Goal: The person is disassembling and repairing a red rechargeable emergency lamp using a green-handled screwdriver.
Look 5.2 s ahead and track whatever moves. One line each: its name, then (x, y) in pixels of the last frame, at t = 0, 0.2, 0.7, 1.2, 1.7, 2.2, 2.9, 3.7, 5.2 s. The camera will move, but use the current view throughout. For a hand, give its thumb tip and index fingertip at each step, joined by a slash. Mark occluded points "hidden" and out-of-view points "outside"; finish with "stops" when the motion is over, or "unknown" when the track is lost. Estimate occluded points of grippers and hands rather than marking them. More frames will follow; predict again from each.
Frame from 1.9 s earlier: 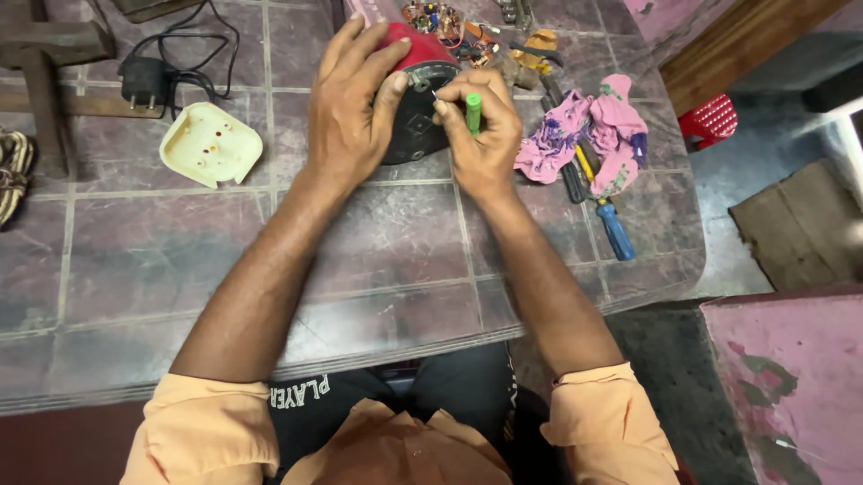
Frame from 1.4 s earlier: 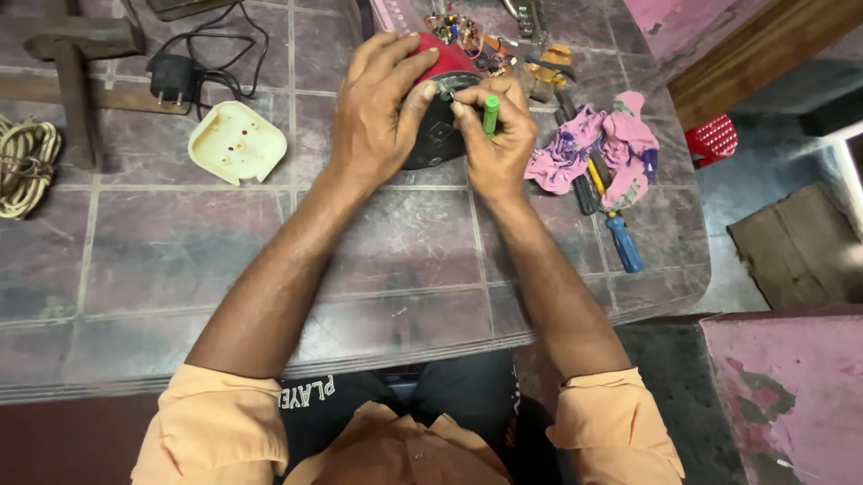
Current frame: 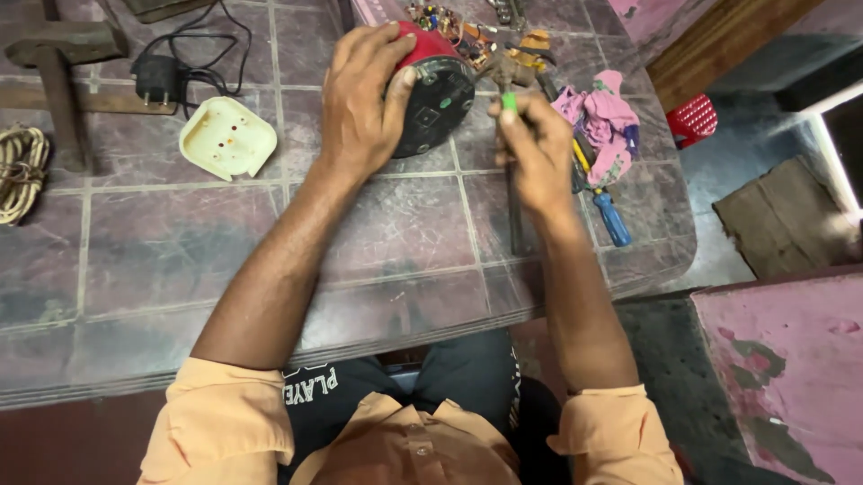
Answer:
red rechargeable emergency lamp: (421, 70) (425, 74) (419, 72) (419, 62) (411, 52) (413, 47) stops
green-handled screwdriver: (508, 100) (562, 134) (500, 152) (491, 142) (482, 125) (468, 103) (478, 110) (467, 101) (480, 115)
left hand: (415, 76)/(407, 38) (432, 100)/(411, 41) (440, 105)/(405, 46) (438, 94)/(406, 43) (441, 94)/(414, 41) (443, 98)/(414, 40) stops
right hand: (502, 115)/(499, 109) (545, 128)/(557, 125) (487, 148)/(504, 160) (483, 139)/(489, 141) (471, 118)/(479, 114) (469, 110)/(466, 93) (469, 112)/(465, 94) (462, 100)/(471, 85) (463, 102)/(474, 99)

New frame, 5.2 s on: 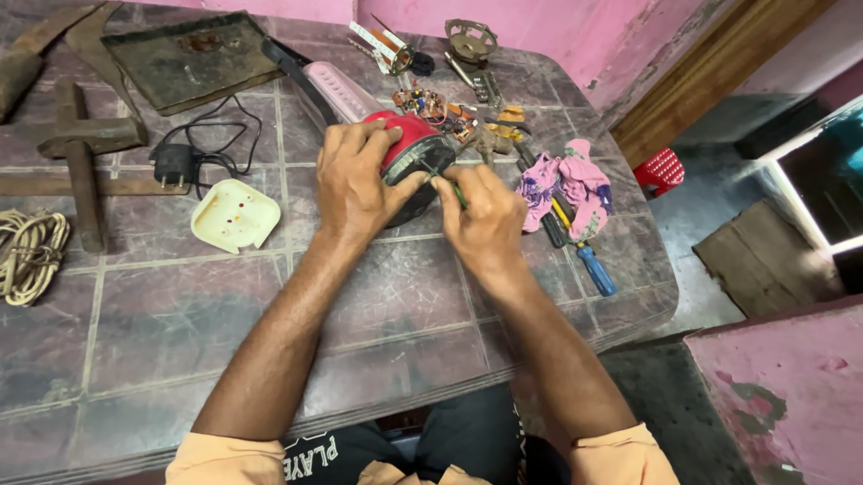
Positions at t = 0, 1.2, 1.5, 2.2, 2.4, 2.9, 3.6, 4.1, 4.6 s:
green-handled screwdriver: (456, 191) (442, 178) (450, 191) (439, 179) (445, 186) (442, 176) (437, 176) stops
right hand: (439, 180)/(448, 178) (437, 179)/(446, 166) (436, 184)/(448, 183) (435, 181)/(442, 172) (432, 178)/(442, 171) (440, 169)/(444, 162) (439, 178)/(435, 171) (446, 201)/(430, 164) (447, 197)/(434, 167)

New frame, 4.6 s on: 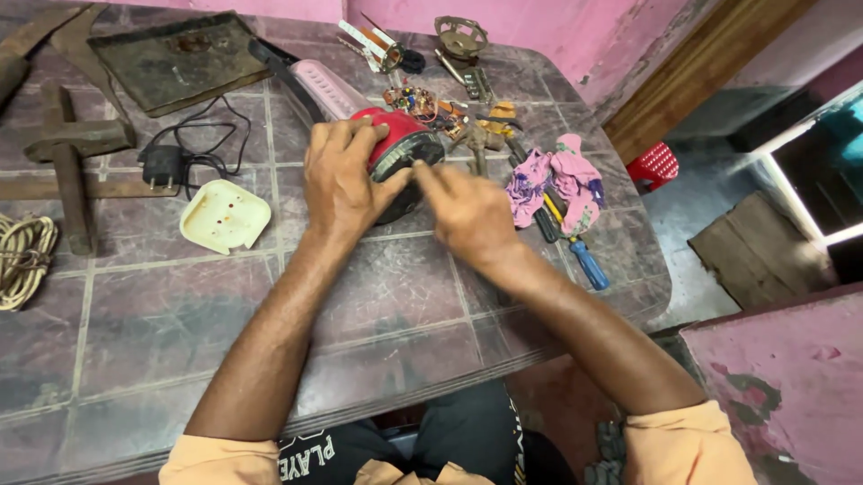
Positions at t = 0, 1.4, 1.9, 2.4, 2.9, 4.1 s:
right hand: (437, 193)/(423, 163) (427, 184)/(419, 162) (427, 181)/(417, 161) (431, 187)/(421, 161) (430, 169)/(421, 155) (428, 189)/(417, 163)

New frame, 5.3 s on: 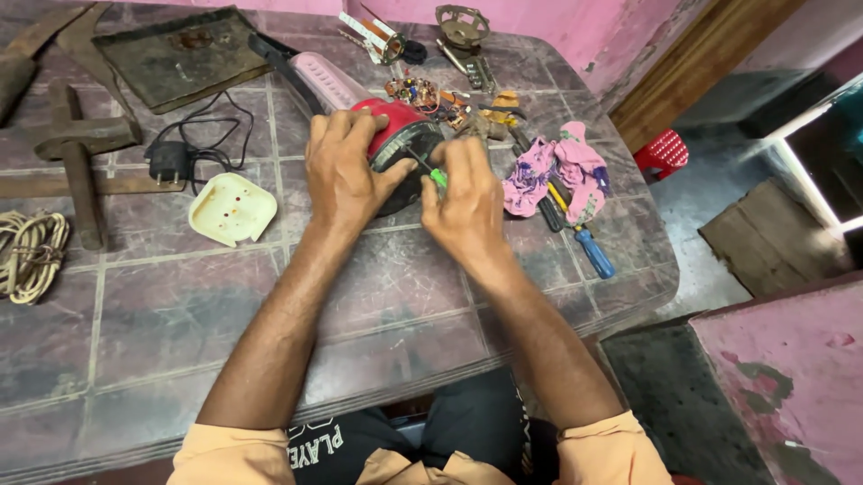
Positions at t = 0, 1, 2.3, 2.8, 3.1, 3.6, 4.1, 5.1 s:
green-handled screwdriver: (436, 174) (439, 177) (439, 174) (417, 161) (432, 176) (433, 176) (423, 163) (437, 171)
right hand: (425, 170)/(438, 152) (431, 174)/(435, 164) (432, 153)/(419, 144) (424, 173)/(421, 156) (424, 170)/(430, 163) (418, 164)/(432, 152) stops

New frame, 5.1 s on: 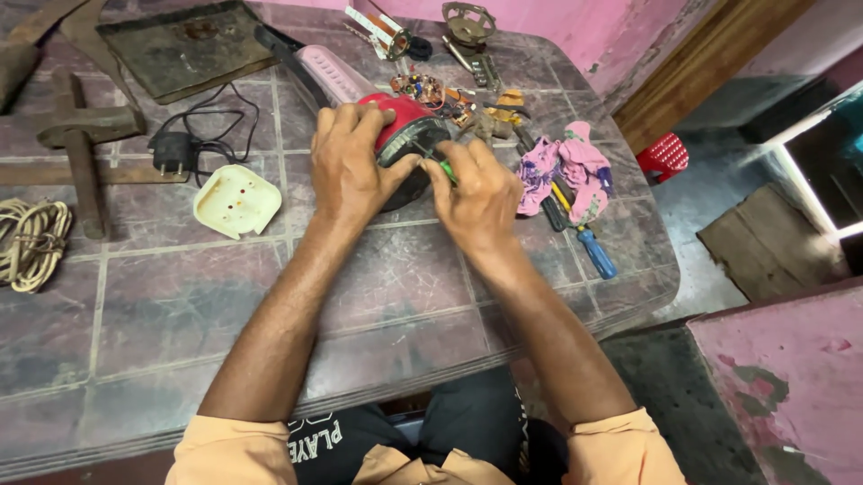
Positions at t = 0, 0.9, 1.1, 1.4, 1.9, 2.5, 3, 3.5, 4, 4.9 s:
red rechargeable emergency lamp: (388, 116) (387, 117) (386, 117) (387, 118) (384, 116) (386, 117) (391, 123) (433, 136) (420, 137) (375, 141)
green-handled screwdriver: (445, 167) (441, 172) (439, 172) (429, 160) (425, 159) (435, 168) (480, 147) (470, 181) (484, 165) (469, 167)
left hand: (413, 162)/(388, 119) (413, 164)/(389, 119) (413, 163)/(387, 119) (413, 161)/(389, 118) (412, 161)/(387, 117) (415, 164)/(389, 115) (425, 159)/(344, 96) (434, 225)/(408, 115) (438, 186)/(362, 87) (351, 123)/(340, 101)
right hand: (428, 162)/(440, 150) (425, 160)/(437, 148) (431, 169)/(438, 163) (430, 158)/(435, 154) (428, 162)/(433, 155) (446, 165)/(445, 157) (469, 133)/(458, 136) (477, 142)/(456, 132) (475, 143)/(459, 121) (451, 159)/(436, 150)

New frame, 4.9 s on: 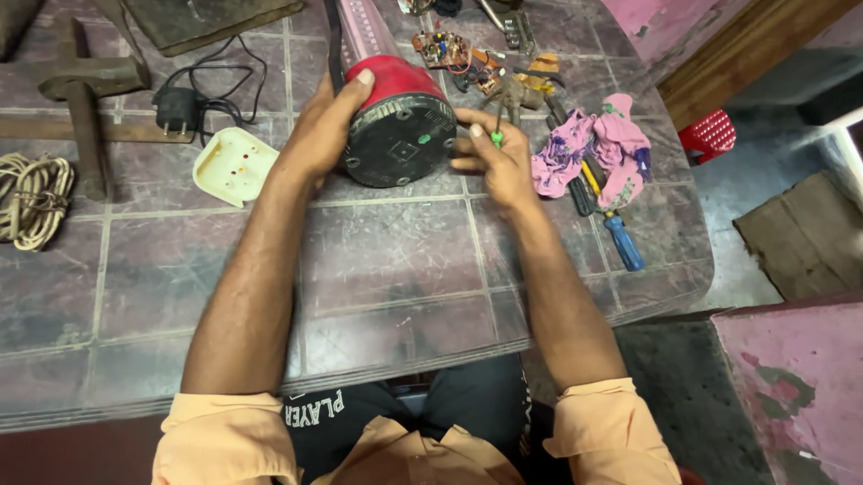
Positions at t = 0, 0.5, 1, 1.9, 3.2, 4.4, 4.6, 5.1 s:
red rechargeable emergency lamp: (394, 101) (397, 102) (394, 102) (399, 92) (400, 88) (398, 67) (397, 66) (411, 72)
green-handled screwdriver: (496, 136) (451, 200) (438, 199) (496, 157) (500, 160) stops
left hand: (366, 79)/(357, 53) (365, 78)/(350, 47) (363, 76)/(348, 46) (381, 124)/(350, 48) (351, 76)/(353, 49) (304, 55)/(352, 52) (303, 54)/(355, 52) (322, 59)/(350, 43)
right hand: (476, 126)/(461, 115) (435, 221)/(441, 204) (429, 216)/(430, 205) (464, 137)/(470, 112) (479, 134)/(485, 90) (506, 143)/(501, 77) (506, 143)/(503, 73) (515, 138)/(506, 74)

